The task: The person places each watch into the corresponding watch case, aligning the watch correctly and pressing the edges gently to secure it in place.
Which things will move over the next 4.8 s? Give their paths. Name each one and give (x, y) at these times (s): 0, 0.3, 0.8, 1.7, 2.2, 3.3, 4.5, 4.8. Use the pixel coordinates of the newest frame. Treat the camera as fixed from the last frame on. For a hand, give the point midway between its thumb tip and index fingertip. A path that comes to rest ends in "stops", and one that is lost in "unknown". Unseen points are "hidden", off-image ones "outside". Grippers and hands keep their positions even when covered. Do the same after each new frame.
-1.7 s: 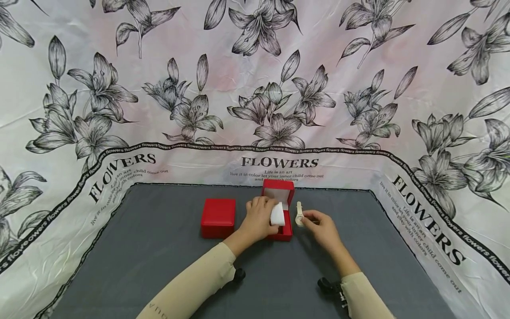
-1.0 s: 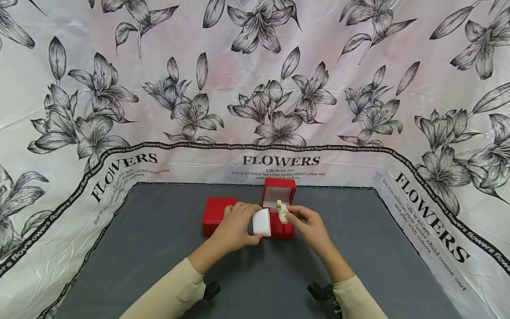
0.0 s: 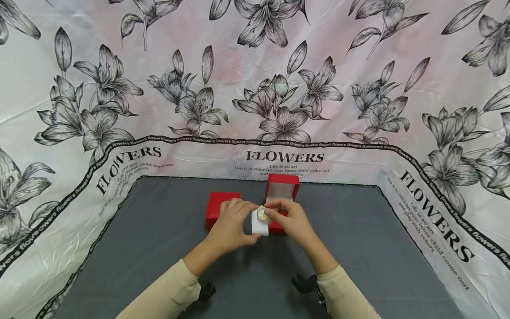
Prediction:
gold watch with cream strap: (263, 214) (259, 207) (255, 201) (256, 206) (256, 207) (257, 209) (260, 208) (264, 205)
white watch cushion: (259, 222) (254, 214) (249, 207) (250, 207) (251, 208) (253, 211) (260, 211) (264, 208)
left hand: (263, 221) (258, 213) (252, 204) (254, 206) (255, 206) (255, 210) (263, 209) (265, 206)

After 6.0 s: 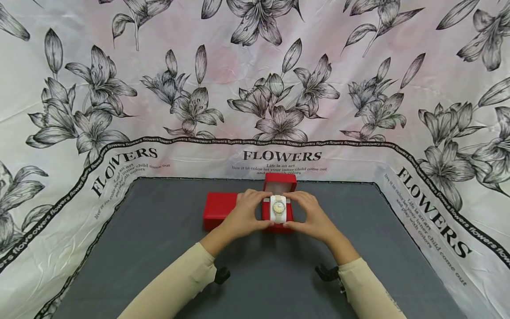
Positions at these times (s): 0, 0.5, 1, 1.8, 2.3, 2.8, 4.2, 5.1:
left hand: (277, 208) (281, 208) (280, 211) (278, 215) (278, 214) (278, 214) (274, 207) (267, 185)
right hand: (287, 209) (291, 209) (289, 211) (287, 214) (286, 214) (285, 213) (294, 211) (306, 188)

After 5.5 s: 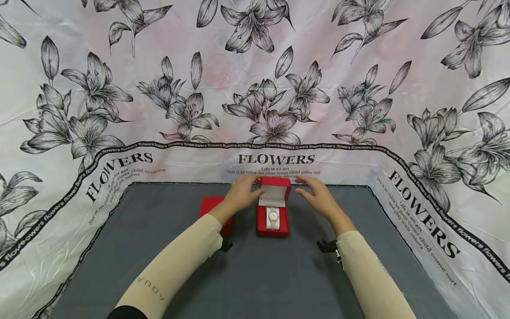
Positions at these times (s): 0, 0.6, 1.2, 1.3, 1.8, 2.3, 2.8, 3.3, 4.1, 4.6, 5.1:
left hand: (268, 184) (267, 180) (268, 184) (267, 185) (267, 188) (267, 190) (267, 194) (267, 198) (266, 202) (266, 205) (266, 208)
right hand: (299, 184) (294, 182) (292, 185) (292, 185) (292, 190) (293, 194) (292, 197) (293, 201) (293, 205) (291, 208) (292, 210)

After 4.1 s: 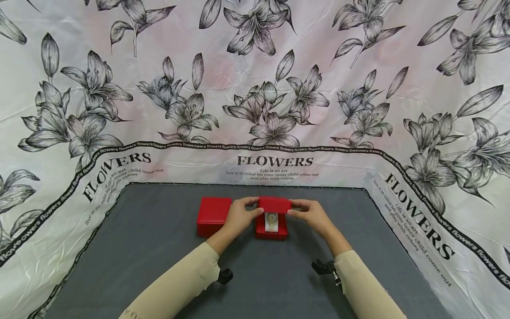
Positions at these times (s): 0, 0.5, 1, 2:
left hand: (265, 202) (265, 205) (265, 208) (265, 216)
right hand: (292, 205) (291, 208) (291, 211) (291, 216)

